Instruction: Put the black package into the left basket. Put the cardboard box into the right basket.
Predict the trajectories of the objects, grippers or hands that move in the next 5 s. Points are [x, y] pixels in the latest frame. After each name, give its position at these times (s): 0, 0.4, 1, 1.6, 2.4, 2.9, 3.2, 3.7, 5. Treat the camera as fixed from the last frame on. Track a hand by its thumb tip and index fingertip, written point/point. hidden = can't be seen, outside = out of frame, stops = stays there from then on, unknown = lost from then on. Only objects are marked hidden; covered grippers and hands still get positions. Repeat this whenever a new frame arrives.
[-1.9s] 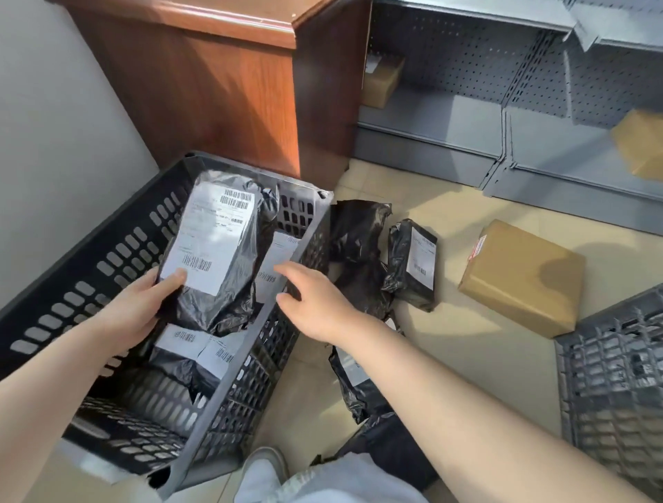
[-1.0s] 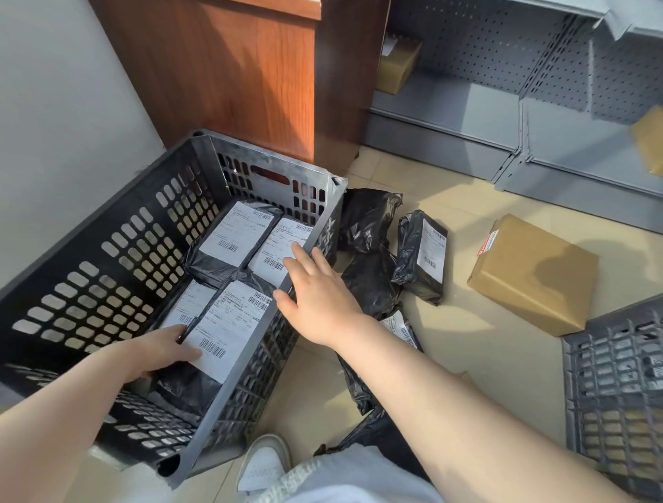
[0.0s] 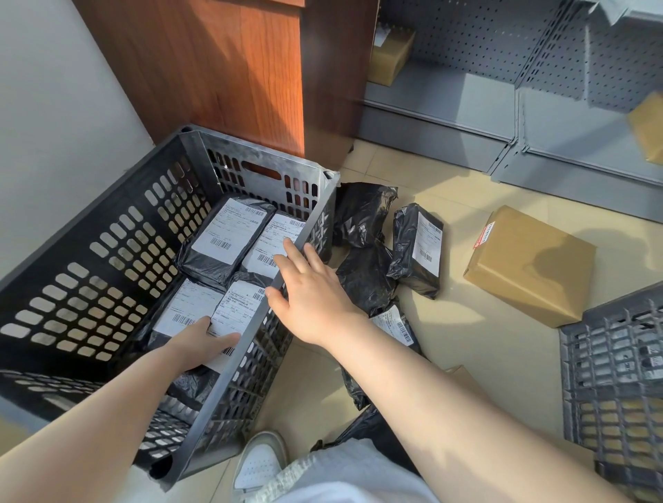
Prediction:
black plastic package with white label: [224, 332] [221, 336] [228, 318] stops
large flat cardboard box: [531, 265] [531, 265] [531, 265] [531, 265] [529, 275] [505, 313] [506, 315] [516, 302] [490, 306]
left hand: [237, 333]/[211, 330] [232, 307]/[211, 304] [301, 190]/[301, 192] [419, 244]/[404, 233] [438, 293]/[440, 278] [451, 322]/[437, 301] [455, 328]/[444, 310] [479, 294]/[461, 284] [421, 256]/[418, 258]
right hand: [271, 284]/[277, 254] [275, 281]/[278, 249] [401, 249]/[410, 224] [525, 309]/[538, 296] [518, 321]/[518, 304] [537, 352]/[551, 338] [542, 353]/[560, 357] [583, 316]/[575, 320] [617, 281]/[586, 291]

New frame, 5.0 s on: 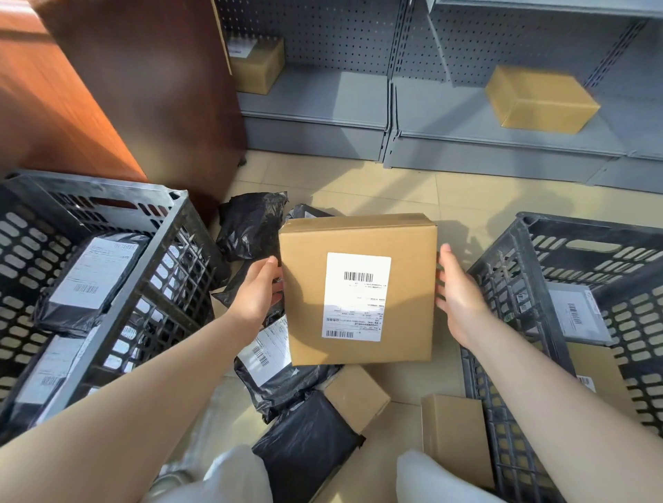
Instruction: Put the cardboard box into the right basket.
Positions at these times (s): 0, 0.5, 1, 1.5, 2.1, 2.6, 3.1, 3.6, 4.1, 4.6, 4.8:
large flat cardboard box: [357, 290] [359, 283] [376, 265] [435, 289] [399, 275] [397, 234] [403, 209] [543, 211] outside [659, 385] [642, 391]
left hand: [273, 258]/[281, 260] [295, 257]/[293, 250] [315, 245]/[315, 235] [400, 205]/[399, 186] [345, 199]/[326, 179] [332, 220]/[309, 234] [356, 203]/[328, 201] [499, 208]/[436, 198] [660, 300]/[588, 265] [588, 336]/[557, 293] [544, 323]/[514, 293]
right hand: [442, 244]/[424, 258] [423, 269]/[418, 266] [456, 250]/[447, 253] [558, 204]/[523, 223] [477, 238]/[467, 247] [448, 238]/[439, 256] [487, 225]/[472, 244] outside outside outside outside

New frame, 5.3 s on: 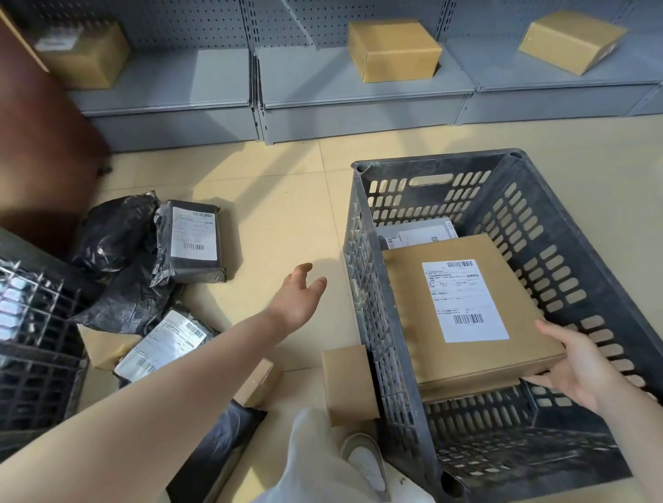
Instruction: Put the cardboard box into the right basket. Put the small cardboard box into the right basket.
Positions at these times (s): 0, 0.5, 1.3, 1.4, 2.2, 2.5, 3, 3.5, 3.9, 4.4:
large flat cardboard box: [463, 314] [467, 324] [463, 324] [467, 326] [452, 304] stops
small cardboard box with label: [258, 382] [258, 382] [258, 382] [258, 382] [258, 382] [258, 382] [248, 379] [250, 364] [228, 313] [188, 298]
left hand: [322, 275]/[310, 264] [311, 276]/[302, 267] [284, 268]/[282, 264] [272, 260]/[271, 256] [81, 281]/[94, 277] [89, 335]/[100, 330] [126, 377]/[131, 364] [140, 369]/[147, 355] [162, 340]/[172, 340] [168, 314]/[170, 306]
right hand: [533, 324]/[520, 320] [534, 343]/[525, 323] [521, 294]/[529, 294] [505, 270]/[511, 272] [249, 214]/[268, 208] [214, 267]/[237, 256] [193, 385]/[222, 326] [221, 361]/[243, 321] [218, 300]/[243, 281] [176, 329]/[204, 316]

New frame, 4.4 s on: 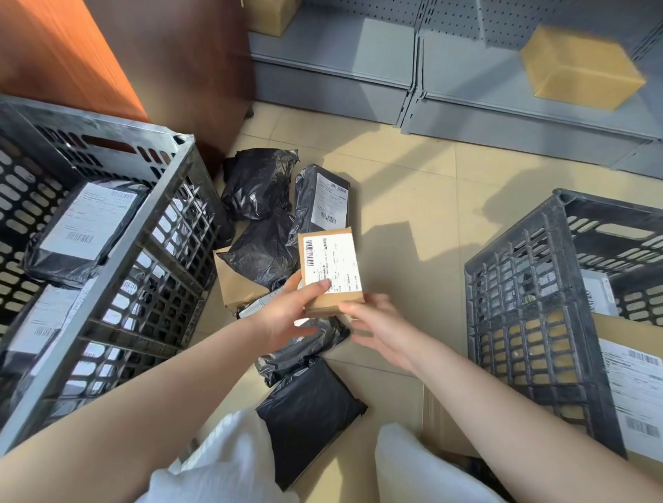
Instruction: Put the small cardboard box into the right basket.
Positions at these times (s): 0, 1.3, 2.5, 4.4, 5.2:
small cardboard box with label: [330, 271] [503, 243] [582, 278] [589, 286] [589, 286]
small taped cardboard box: [448, 427] [448, 427] [448, 427] [448, 427] [457, 415]
left hand: [332, 286]/[322, 275] [455, 227]/[440, 228] [506, 303]/[493, 291] [346, 275]/[335, 275] [312, 308]/[314, 299]
right hand: [337, 304]/[352, 297] [562, 245]/[556, 238] [614, 271]/[611, 274] [577, 183]/[577, 169] [428, 357]/[457, 343]

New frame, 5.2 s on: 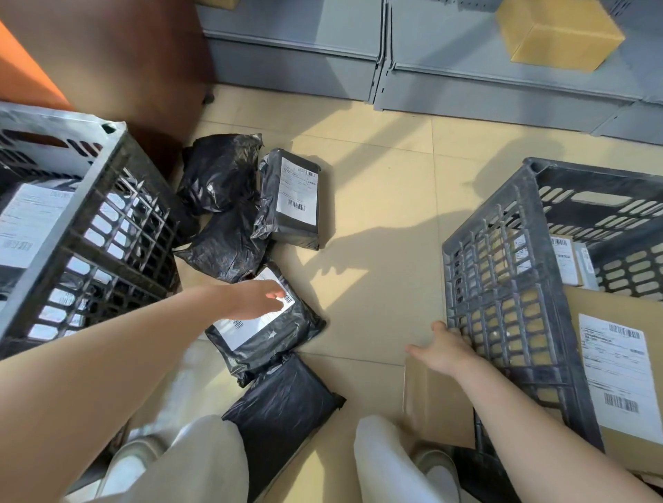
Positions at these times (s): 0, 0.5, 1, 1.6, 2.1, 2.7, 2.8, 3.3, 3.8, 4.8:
small taped cardboard box: [438, 399] [429, 402] [425, 403] [366, 302] [328, 281] [332, 277] [333, 277] [355, 252] [360, 251] [625, 214]
left hand: [279, 302]/[283, 292] [286, 312]/[289, 301] [285, 312]/[290, 301] [314, 279]/[304, 300] [303, 254]/[308, 272] [309, 272]/[314, 249] [311, 270]/[316, 249] [343, 259]/[338, 246] [336, 244]/[338, 234] [512, 206]/[497, 207]
right hand: [405, 343]/[436, 326] [402, 364]/[429, 357] [399, 365]/[421, 356] [388, 278]/[388, 291] [351, 294]/[375, 270] [362, 267]/[362, 267] [359, 277]/[362, 271] [344, 276]/[344, 281] [394, 256]/[395, 258] outside/[649, 226]

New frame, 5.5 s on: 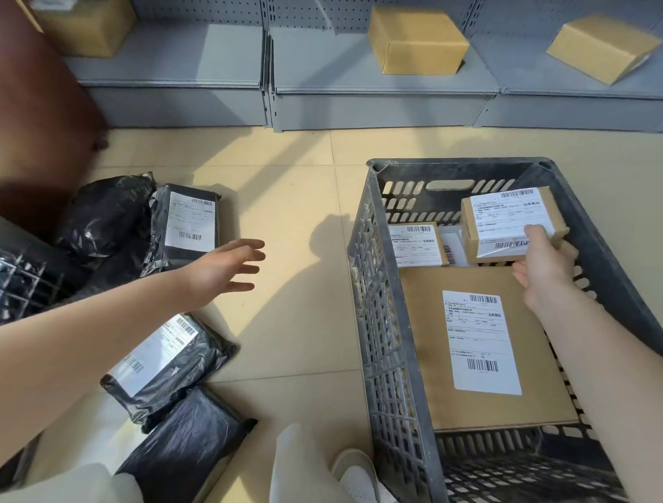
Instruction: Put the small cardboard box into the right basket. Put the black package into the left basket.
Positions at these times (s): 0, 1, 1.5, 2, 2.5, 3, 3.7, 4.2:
small taped cardboard box: [511, 223] [477, 246] [478, 249] [489, 246] stops
left hand: [261, 257]/[270, 247] [251, 263]/[259, 258] [251, 266]/[256, 261] [201, 263]/[208, 252] [138, 273]/[141, 260] [120, 352]/[127, 325] [171, 397]/[185, 387] [186, 398]/[185, 373]
right hand: [529, 226]/[542, 234] [491, 257]/[498, 261] [494, 258]/[517, 256] [423, 238]/[441, 220] [341, 164]/[357, 145] [233, 282]/[246, 268] [222, 383]/[245, 397] [224, 376]/[226, 378]

